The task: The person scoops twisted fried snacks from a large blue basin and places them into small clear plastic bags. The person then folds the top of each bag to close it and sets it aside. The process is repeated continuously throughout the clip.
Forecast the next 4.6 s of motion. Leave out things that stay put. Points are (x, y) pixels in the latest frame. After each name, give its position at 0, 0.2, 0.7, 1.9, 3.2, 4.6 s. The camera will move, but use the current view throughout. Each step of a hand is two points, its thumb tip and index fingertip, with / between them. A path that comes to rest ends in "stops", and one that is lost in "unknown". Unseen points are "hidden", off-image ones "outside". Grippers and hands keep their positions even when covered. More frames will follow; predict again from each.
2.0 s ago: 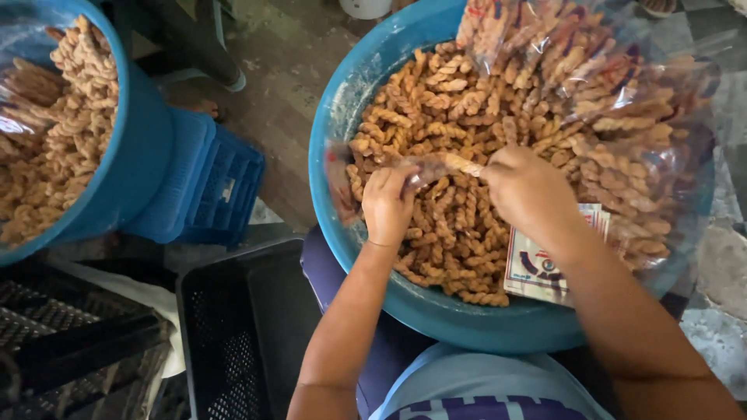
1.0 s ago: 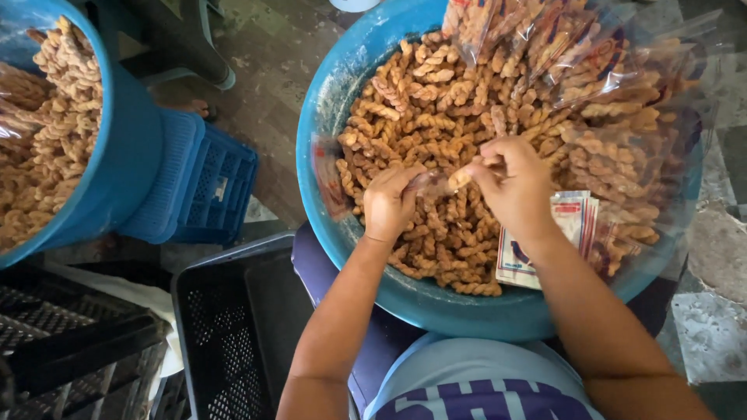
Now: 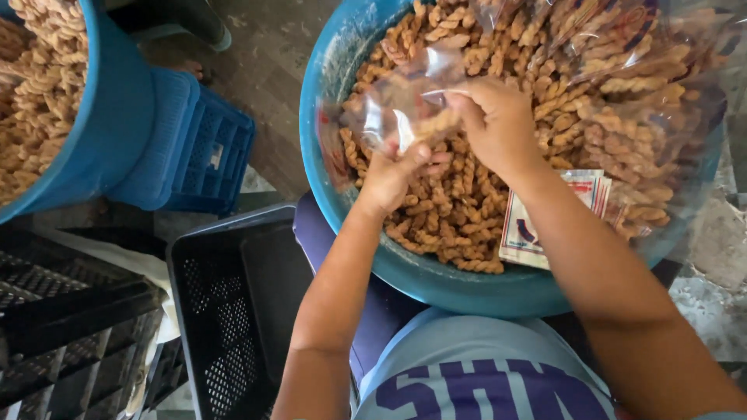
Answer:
clear printed plastic bag: (403, 107) (372, 92) (407, 102) (416, 102) (447, 133) (386, 103)
twisted fried snack: (434, 124) (399, 104) (438, 124) (441, 121) (463, 136) hidden
left hand: (426, 150)/(428, 131) (392, 134)/(392, 126) (388, 129)/(405, 130) (404, 138)/(413, 127) (426, 161)/(435, 133) (372, 135)/(381, 130)
right hand: (460, 89)/(454, 100) (461, 120)/(457, 130) (442, 199)/(434, 183) (461, 144)/(474, 141) (567, 105)/(571, 94) (455, 139)/(456, 122)

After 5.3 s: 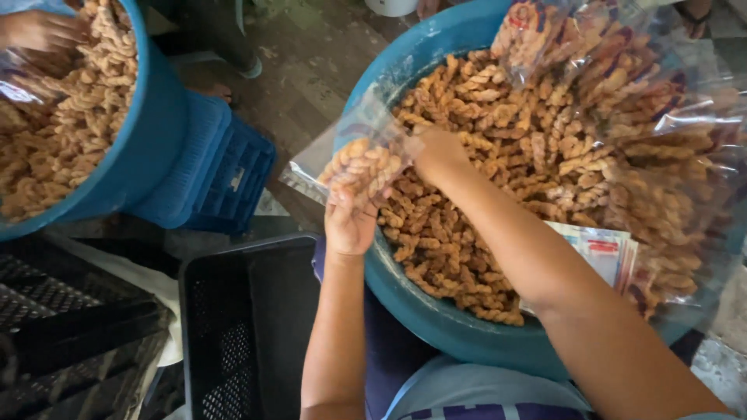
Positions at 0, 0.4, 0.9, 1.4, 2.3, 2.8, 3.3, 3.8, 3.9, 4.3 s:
clear printed plastic bag: (354, 157) (364, 161) (370, 159) (378, 158) (508, 188) (514, 202) (524, 206) (516, 210) (512, 209) (500, 200)
small bunch of twisted fried snacks: hidden hidden hidden hidden (605, 178) (563, 185) (531, 188) (495, 193) (492, 191) (480, 177)
left hand: (342, 189)/(355, 178) (343, 190)/(366, 176) (345, 189)/(364, 176) (340, 203)/(382, 154) (452, 207)/(494, 181) (468, 201)/(508, 201) (487, 205)/(494, 203) (513, 216)/(511, 202) (506, 211)/(505, 200) (489, 201)/(490, 185)
right hand: (415, 147)/(421, 154) (395, 150)/(401, 152) (429, 118)/(436, 109) (421, 126)/(417, 107) (630, 190)/(644, 171) (600, 193)/(608, 167) (562, 207)/(572, 170) (525, 212)/(528, 184) (534, 208)/(530, 184) (543, 184)/(540, 166)

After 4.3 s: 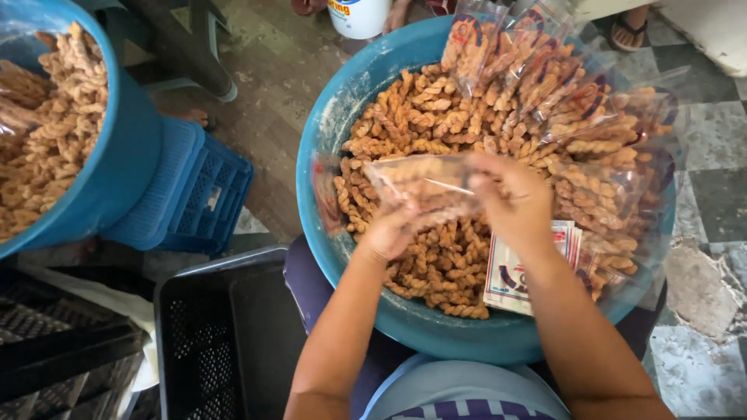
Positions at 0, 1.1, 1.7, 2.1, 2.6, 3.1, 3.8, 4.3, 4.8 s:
clear printed plastic bag: (423, 189) (338, 163) (428, 191) (477, 218) (454, 175) (461, 38) (470, 45) (471, 37) (453, 52)
small bunch of twisted fried snacks: (414, 173) (328, 151) hidden hidden hidden hidden hidden hidden hidden
small bunch of twisted fried snacks: hidden hidden (464, 189) (502, 213) hidden hidden hidden hidden hidden
left hand: (421, 193)/(425, 180) (296, 173)/(338, 150) (437, 209)/(387, 148) (472, 213)/(469, 182) (445, 201)/(431, 153) (421, 199)/(415, 155) (451, 176)/(432, 135) (498, 85)/(473, 35) (470, 159)/(466, 122)
right hand: (470, 176)/(465, 160) (379, 177)/(384, 131) (443, 195)/(455, 161) (474, 212)/(487, 182) (455, 183)/(459, 158) (473, 53)/(493, 26) (535, 250)/(549, 210) (546, 249)/(554, 213) (567, 229)/(560, 218)

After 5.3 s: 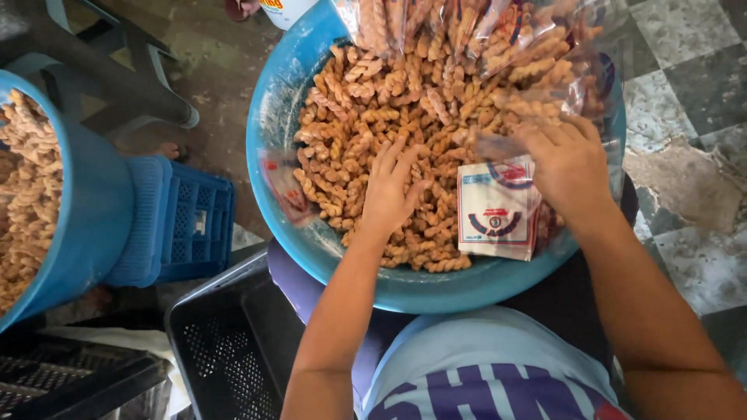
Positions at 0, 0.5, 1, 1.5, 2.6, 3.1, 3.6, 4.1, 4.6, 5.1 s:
clear printed plastic bag: (514, 163) (395, 150) (422, 200) (419, 195) (420, 229) (423, 222) (420, 217) (414, 194) (361, 146) (384, 153)
small bunch of twisted fried snacks: hidden hidden hidden hidden hidden (281, 123) (324, 108) (311, 105) (409, 110) (413, 139)
left hand: (430, 179)/(420, 144) (374, 151)/(375, 155) (420, 189)/(417, 159) (410, 197)/(410, 190) (409, 214)/(407, 220) (407, 206)/(407, 216) (406, 206)/(405, 212) (401, 188)/(405, 188) (349, 149)/(348, 146) (375, 153)/(378, 139)
right hand: (531, 141)/(520, 133) (419, 157)/(437, 108) (416, 182)/(417, 181) (395, 98)/(394, 77) (295, 150)/(295, 144) (294, 125)/(291, 125) (338, 135)/(327, 113) (328, 128)/(335, 125) (428, 116)/(416, 105) (421, 147)/(410, 126)

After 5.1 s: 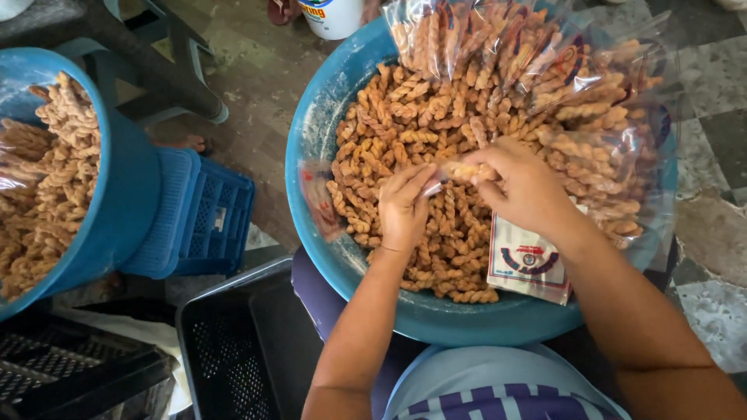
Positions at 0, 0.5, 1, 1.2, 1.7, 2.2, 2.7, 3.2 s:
clear printed plastic bag: (439, 182) (446, 190) (461, 189) (461, 193) (438, 194) (428, 159) (384, 146) (397, 150)
small bunch of twisted fried snacks: (470, 171) (460, 185) (512, 162) (488, 175) (461, 179) (437, 183) (401, 173) (414, 176)
left hand: (429, 180)/(435, 168) (432, 189)/(444, 167) (443, 187)/(450, 177) (449, 188)/(457, 184) (428, 178)/(443, 180) (428, 175)/(427, 163) (384, 168)/(380, 159) (398, 170)/(394, 159)
right hand: (477, 180)/(469, 158) (478, 183)/(462, 181) (498, 168)/(515, 134) (481, 180)/(503, 154) (441, 192)/(446, 188) (470, 146)/(470, 149) (435, 244)/(429, 233) (444, 221)/(433, 208)

